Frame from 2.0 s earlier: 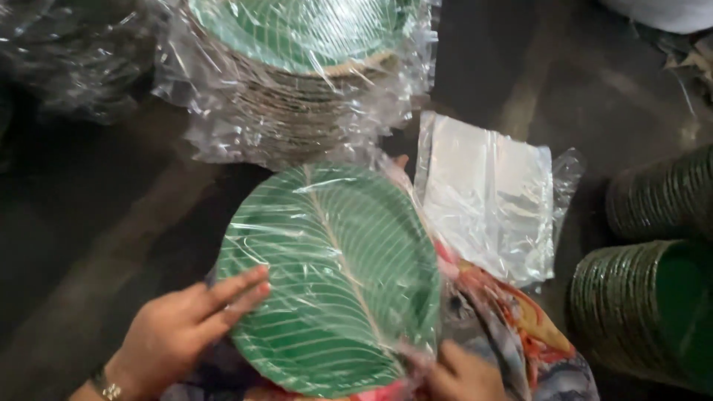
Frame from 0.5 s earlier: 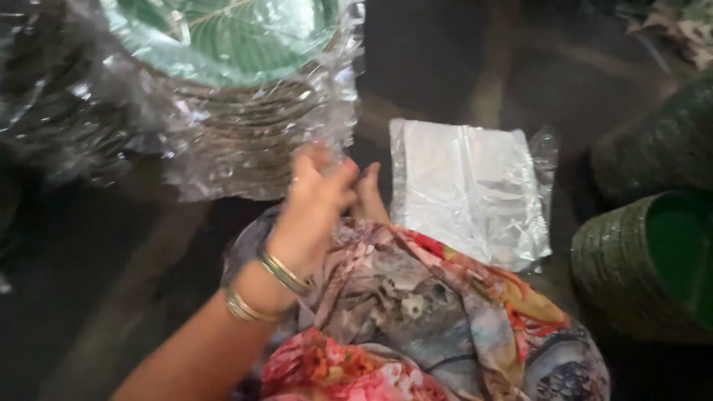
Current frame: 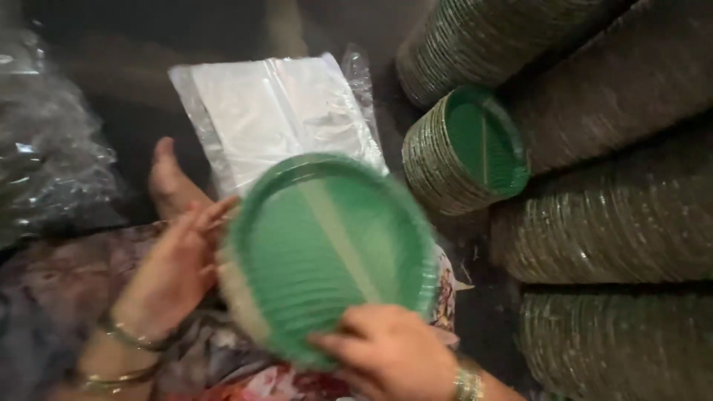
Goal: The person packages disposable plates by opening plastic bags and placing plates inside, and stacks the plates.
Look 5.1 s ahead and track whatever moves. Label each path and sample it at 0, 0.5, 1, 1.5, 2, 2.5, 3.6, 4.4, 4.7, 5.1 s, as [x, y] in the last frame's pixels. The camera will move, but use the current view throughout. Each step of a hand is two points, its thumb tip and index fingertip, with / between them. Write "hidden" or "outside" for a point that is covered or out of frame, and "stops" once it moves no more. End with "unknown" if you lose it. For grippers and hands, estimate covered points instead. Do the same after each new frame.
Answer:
bunch of green leaf-pattern plates: [329, 258] [277, 280] [274, 280] [266, 242] [315, 307] [337, 338] [337, 366] [286, 314] [171, 317] [66, 343]
left hand: [201, 212]/[239, 205] [193, 247]/[209, 218] [186, 253]/[197, 221] [182, 249]/[189, 211] outside/[259, 316] outside/[306, 363] outside/[312, 374] outside/[216, 338] [21, 365]/outside outside
right hand: [356, 359]/[329, 325] [439, 171]/[454, 153] [447, 159]/[457, 144] [366, 321]/[351, 302] [337, 359]/[340, 329] [355, 320]/[389, 319] [395, 315]/[384, 320] [293, 373]/[306, 350] outside [278, 331]/[244, 308]

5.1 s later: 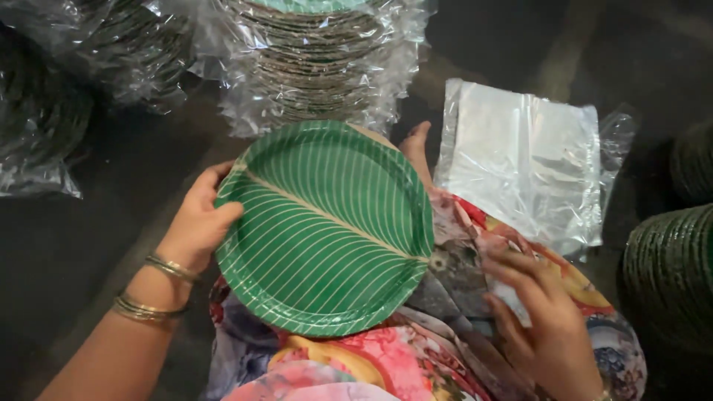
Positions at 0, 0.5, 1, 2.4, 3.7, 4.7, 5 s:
bunch of green leaf-pattern plates: [325, 228] [528, 257] [551, 265] [380, 147] stops
clear plastic bag: hidden hidden hidden hidden [527, 201] [509, 208] [516, 206]
left hand: [243, 207]/[247, 166] [413, 295]/[485, 230] [489, 388]/[492, 239] [261, 186]/[246, 137] [530, 165]/[518, 146] [566, 172]/[547, 179] [575, 172]/[556, 179]
right hand: [485, 303]/[481, 267] [516, 262]/[578, 223] [545, 277]/[580, 272] [529, 227]/[548, 204] [631, 174]/[595, 183] [583, 172]/[565, 190] [596, 173]/[576, 189]

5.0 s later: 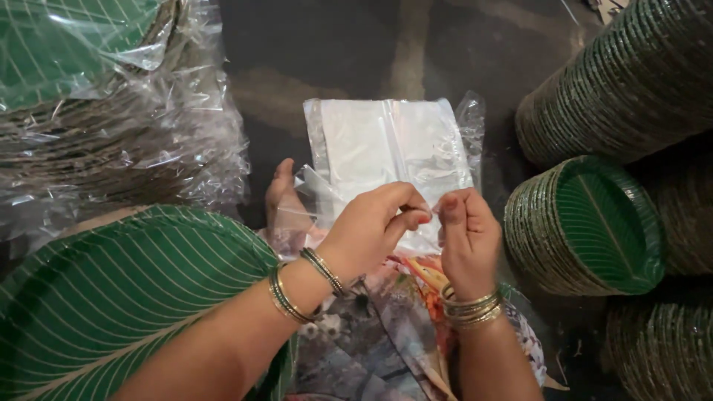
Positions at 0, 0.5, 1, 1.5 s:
right hand: [451, 198]/[440, 216] [444, 197]/[438, 193] [443, 202]/[442, 214] [438, 204]/[432, 207]

